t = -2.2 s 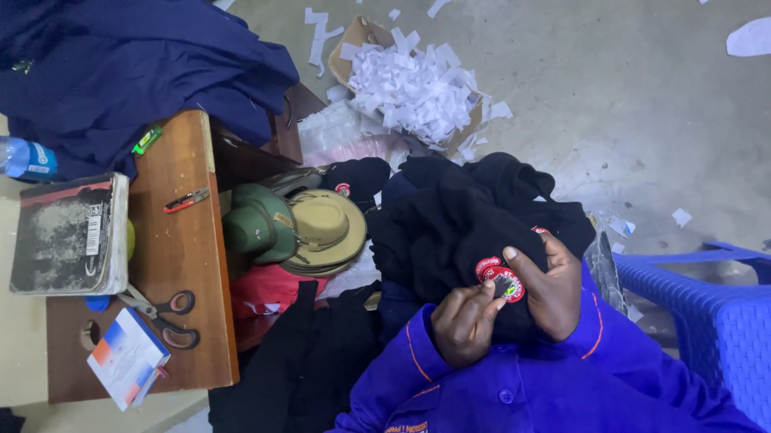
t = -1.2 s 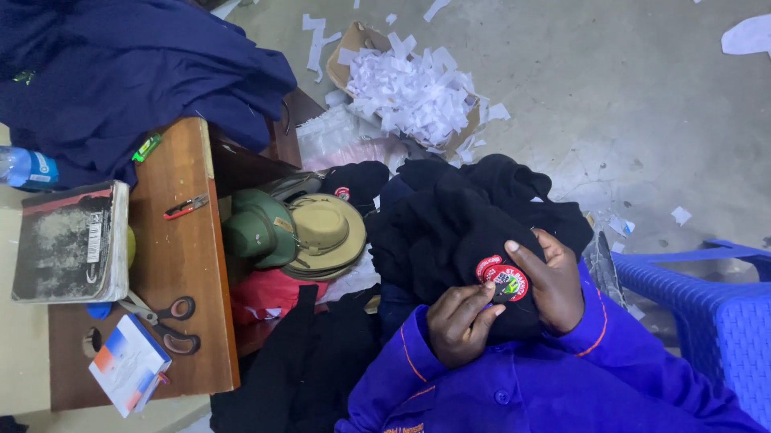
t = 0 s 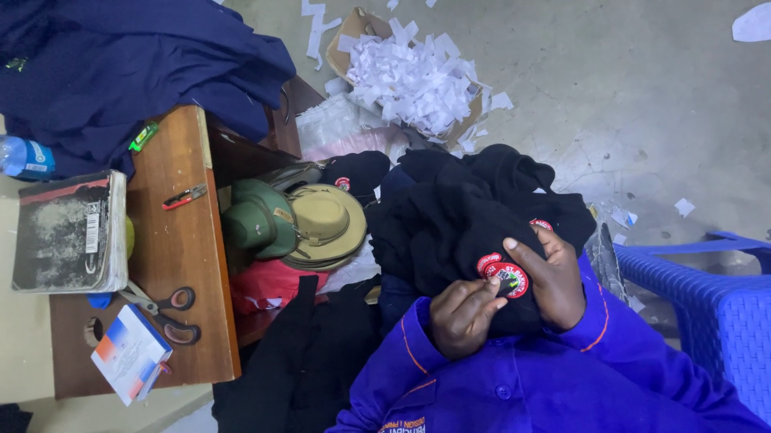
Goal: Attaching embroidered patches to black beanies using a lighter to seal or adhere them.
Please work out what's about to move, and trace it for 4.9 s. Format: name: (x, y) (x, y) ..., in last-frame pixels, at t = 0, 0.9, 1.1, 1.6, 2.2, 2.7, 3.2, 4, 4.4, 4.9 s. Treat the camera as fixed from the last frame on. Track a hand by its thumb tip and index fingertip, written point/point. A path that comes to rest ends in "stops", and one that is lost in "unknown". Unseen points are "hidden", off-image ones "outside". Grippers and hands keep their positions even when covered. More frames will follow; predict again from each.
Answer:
small dark metal blade: (504, 285) (501, 284) (497, 280) (488, 279) stops
left hand: (504, 299)/(497, 282) (497, 295)/(492, 283) (493, 292)/(488, 276) (482, 286)/(484, 266) (479, 286)/(481, 269) (486, 293)/(484, 276) stops

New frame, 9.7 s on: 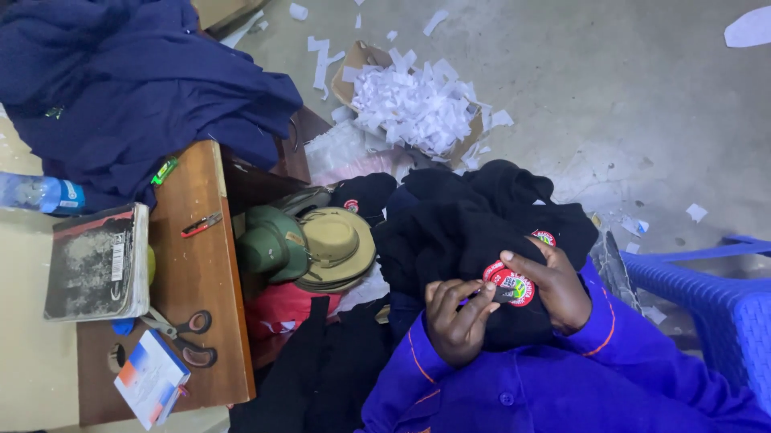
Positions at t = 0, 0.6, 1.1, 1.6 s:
small dark metal blade: (504, 293) (501, 293) (499, 292) (471, 275)
left hand: (496, 300)/(493, 288) (494, 297)/(489, 287) (493, 299)/(488, 286) (465, 287)/(464, 269)
right hand: (502, 254)/(503, 250) (500, 255)/(492, 248) (502, 256)/(496, 249) (509, 271)/(487, 249)

